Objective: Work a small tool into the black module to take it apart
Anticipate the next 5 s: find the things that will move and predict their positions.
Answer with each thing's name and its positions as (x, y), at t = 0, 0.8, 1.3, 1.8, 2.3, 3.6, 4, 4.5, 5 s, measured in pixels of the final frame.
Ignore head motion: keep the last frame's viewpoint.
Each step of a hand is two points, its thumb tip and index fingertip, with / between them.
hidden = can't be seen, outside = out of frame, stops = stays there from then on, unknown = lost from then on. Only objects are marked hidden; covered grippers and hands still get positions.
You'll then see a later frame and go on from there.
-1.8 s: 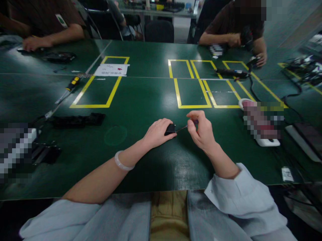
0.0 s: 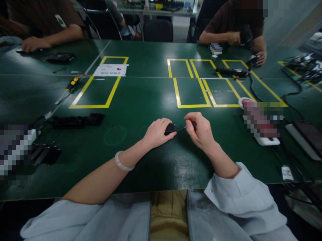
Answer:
small screwdriver with red and blue handle: (187, 127) (187, 117) (183, 117) (182, 117) (183, 118) (187, 119) (186, 119) (185, 119) (179, 118)
right hand: (187, 122)/(184, 120) (187, 110)/(188, 110) (182, 111)/(181, 110) (181, 110)/(180, 111) (181, 110)/(180, 110) (187, 111)/(184, 110) (186, 111)/(184, 110) (185, 111)/(182, 111) (176, 109)/(177, 109)

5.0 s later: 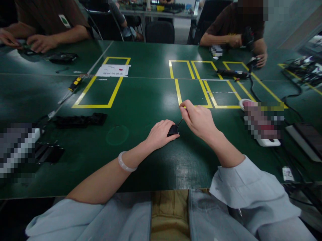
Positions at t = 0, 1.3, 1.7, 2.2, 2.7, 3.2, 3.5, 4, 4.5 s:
right hand: (181, 108)/(181, 109) (183, 110)/(180, 106) (185, 111)/(183, 107) (185, 112)/(183, 106) (185, 113)/(183, 106) (186, 114)/(183, 107) stops

